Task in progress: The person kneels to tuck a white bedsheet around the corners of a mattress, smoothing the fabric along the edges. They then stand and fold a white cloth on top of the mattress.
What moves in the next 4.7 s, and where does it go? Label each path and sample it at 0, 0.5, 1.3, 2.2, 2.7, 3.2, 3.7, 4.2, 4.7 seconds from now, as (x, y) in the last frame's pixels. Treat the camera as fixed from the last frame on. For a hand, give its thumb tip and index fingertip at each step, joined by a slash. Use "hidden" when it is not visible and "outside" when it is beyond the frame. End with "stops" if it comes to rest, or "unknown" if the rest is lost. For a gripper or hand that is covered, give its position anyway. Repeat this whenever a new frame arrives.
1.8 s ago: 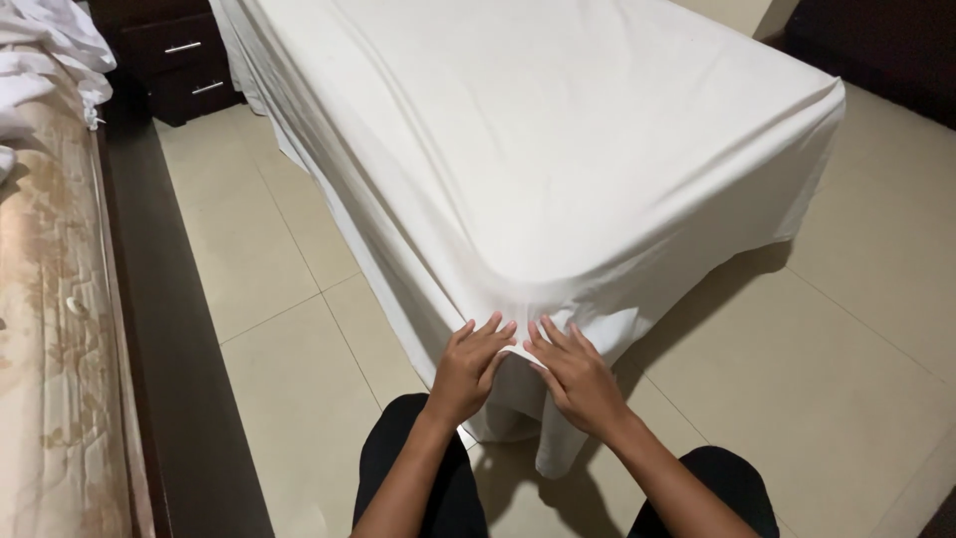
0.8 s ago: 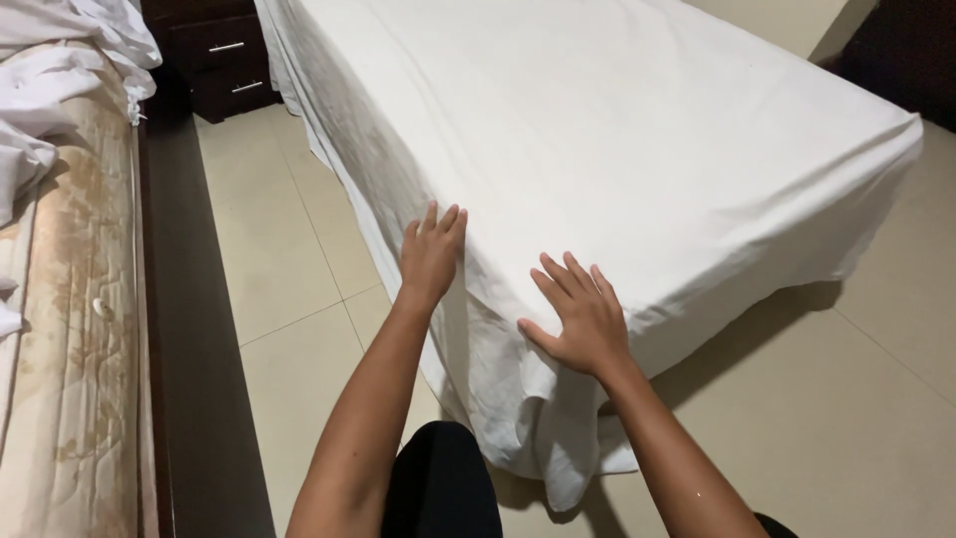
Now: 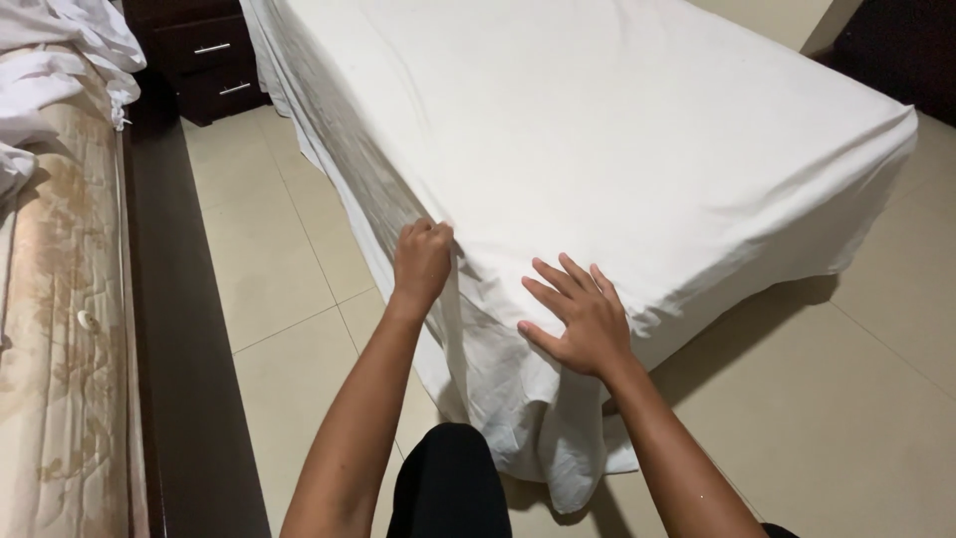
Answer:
white bedsheet: (545, 179) (556, 186) (568, 206) (586, 199) (586, 194) (591, 195) (594, 199) (590, 206) (585, 207)
left hand: (437, 238)/(446, 237) (527, 331)/(534, 294) (542, 359)/(553, 326) (557, 378)/(552, 329) (550, 373)/(556, 319) (546, 372)/(575, 342) (538, 377)/(556, 357) (536, 400)/(549, 386) (535, 386)/(543, 370)
right hand: (520, 327)/(522, 281) (537, 328)/(533, 294) (578, 361)/(558, 332) (577, 392)/(571, 347) (585, 397)/(594, 349) (587, 375)/(581, 345) (613, 377)/(599, 351) (607, 407)/(594, 382) (611, 392)/(598, 376)

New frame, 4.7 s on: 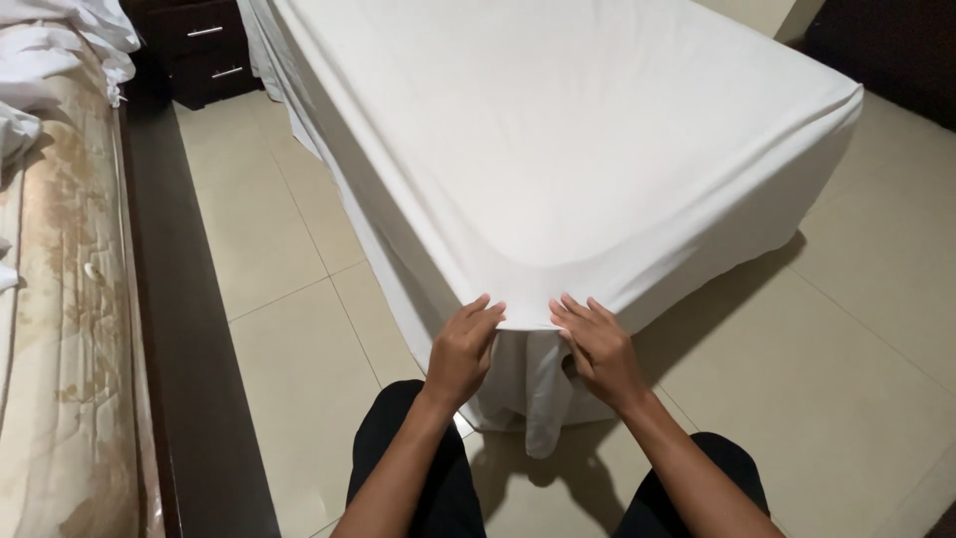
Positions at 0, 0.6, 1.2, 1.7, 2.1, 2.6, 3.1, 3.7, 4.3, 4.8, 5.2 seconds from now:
white bedsheet: (535, 164) (537, 160) (553, 165) (552, 151) (552, 149) (549, 143) (544, 142) (540, 146) (526, 143) (529, 151) (528, 154)
left hand: (496, 328)/(503, 314) (497, 345)/(501, 335) (507, 336)/(513, 304) (586, 286)/(615, 250) (598, 281)/(617, 258) (602, 285)/(615, 275) (605, 290)/(614, 283) (598, 302)/(608, 293) (571, 294)/(574, 257) (519, 304)/(501, 263) (509, 296)/(509, 270)
right hand: (563, 330)/(552, 317) (564, 347)/(553, 330) (577, 346)/(580, 311) (624, 293)/(629, 254) (613, 303)/(634, 247) (646, 286)/(635, 265) (644, 299)/(633, 275) (635, 305)/(623, 280) (605, 317)/(623, 272) (539, 317)/(568, 260) (551, 305)/(574, 257)

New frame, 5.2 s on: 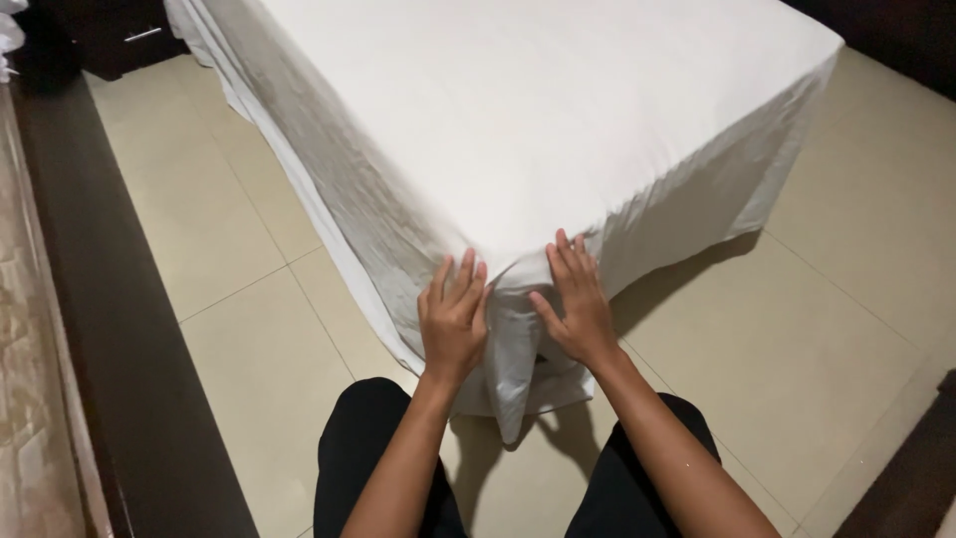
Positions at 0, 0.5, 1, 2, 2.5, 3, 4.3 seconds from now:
white bedsheet: (493, 134) (495, 140) (499, 139) (507, 164) (508, 181) (489, 191) (526, 94)
left hand: (485, 290)/(483, 263) (483, 315)/(464, 283) (472, 317)/(467, 293) (459, 373)/(451, 357) (423, 401)/(401, 361) (398, 424)/(392, 377) (521, 193)/(511, 155)
right hand: (531, 295)/(550, 243) (503, 305)/(486, 262) (484, 300)/(469, 284) (475, 343)/(467, 341) (462, 358)/(450, 358) (433, 373)/(403, 364) (526, 218)/(525, 181)

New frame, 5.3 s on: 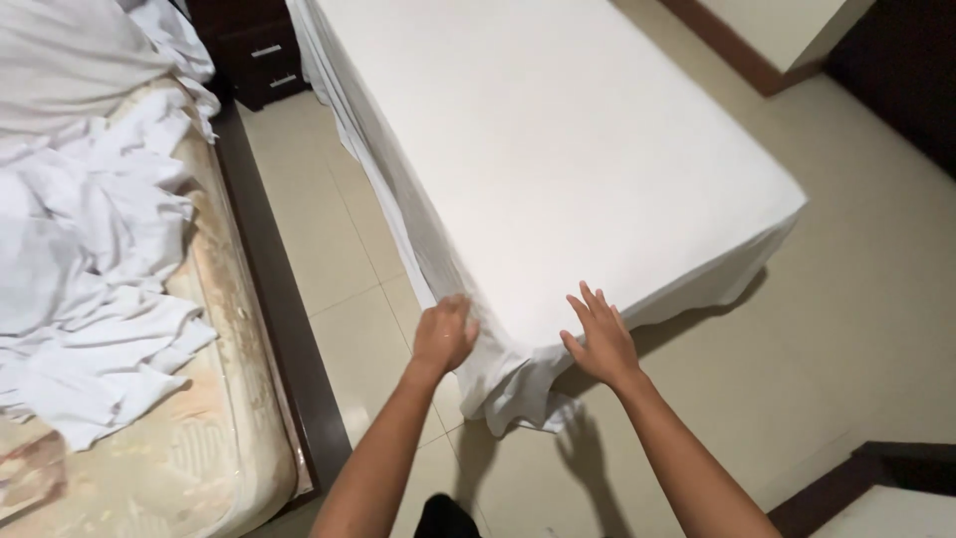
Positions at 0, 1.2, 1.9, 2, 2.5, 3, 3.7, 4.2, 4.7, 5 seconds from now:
left hand: (475, 324)/(466, 299) (185, 270)/(144, 216) (34, 120)/outside (39, 86)/(1, 40) outside outside outside outside outside outside
right hand: (564, 333)/(568, 296) (425, 224)/(445, 159) (271, 80)/(290, 26) (275, 56)/(293, 5) outside outside outside outside outside outside

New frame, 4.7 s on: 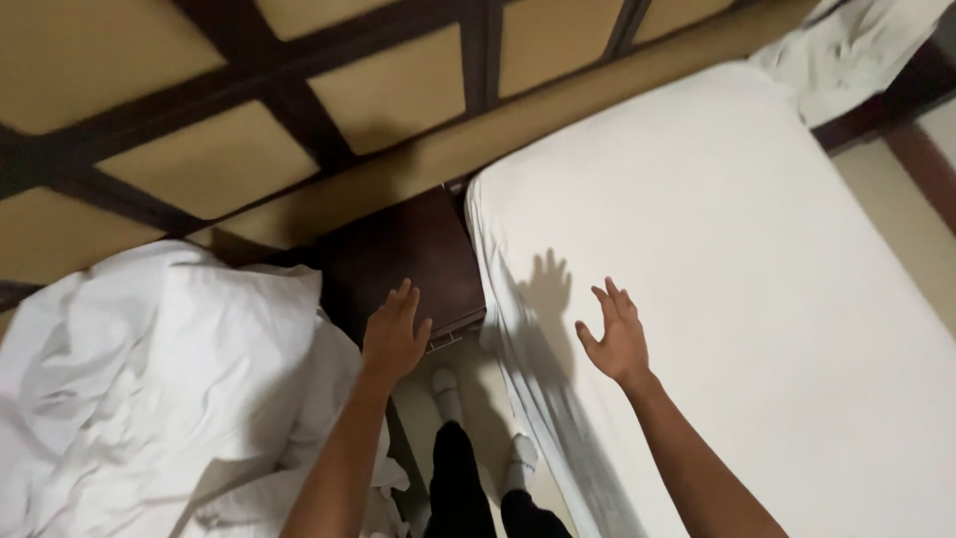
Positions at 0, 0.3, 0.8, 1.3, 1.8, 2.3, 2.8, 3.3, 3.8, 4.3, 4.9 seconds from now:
white bedsheet: (724, 306) (724, 306) (724, 306) (724, 306) (681, 536) outside (693, 536) (699, 519) (682, 524) (672, 509) (672, 509)
left hand: (426, 320)/(413, 288) (449, 362)/(439, 332) (535, 389)/(532, 358) (563, 422)/(560, 388) (562, 437)/(570, 427) (555, 443)/(551, 445) (569, 445)/(556, 425) (546, 428)/(545, 427) (563, 421)/(560, 402) (582, 432)/(562, 396) (595, 433)/(584, 398)
right hand: (577, 326)/(595, 287) (566, 369)/(580, 334) (591, 431)/(608, 392) (588, 460)/(627, 430) (590, 471)/(627, 442) (587, 478)/(628, 445) (599, 472)/(635, 440) (597, 464)/(634, 435) (597, 461)/(633, 432) (590, 467)/(627, 432) (596, 458)/(603, 422)

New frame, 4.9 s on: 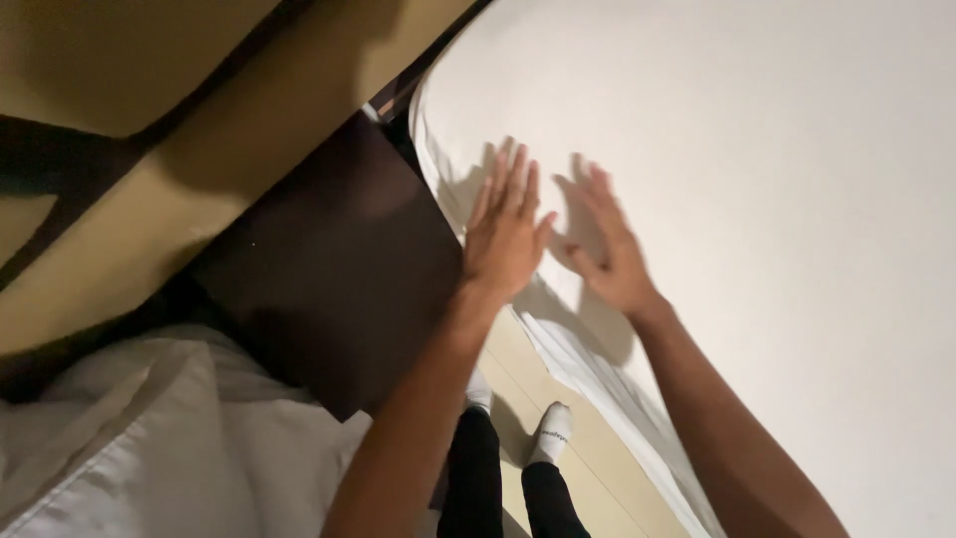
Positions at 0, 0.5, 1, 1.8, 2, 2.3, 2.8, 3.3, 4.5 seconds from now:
white bedsheet: (717, 239) (691, 251) (675, 279) (702, 253) (693, 256) (695, 267) (719, 286) (742, 311) (821, 404)
left hand: (556, 212)/(534, 159) (525, 265)/(525, 188) (531, 236)/(519, 187) (540, 308)/(524, 203) (538, 304)/(525, 199) (535, 313)/(542, 202) (551, 298)/(554, 232) (584, 307)/(579, 245) (597, 299)/(610, 248)
right hand: (561, 247)/(568, 186) (564, 252)/(600, 207) (519, 316)/(516, 271) (538, 275)/(590, 213) (537, 272)/(590, 210) (549, 284)/(564, 234) (562, 318)/(567, 268) (607, 316)/(658, 275) (604, 337)/(631, 291)

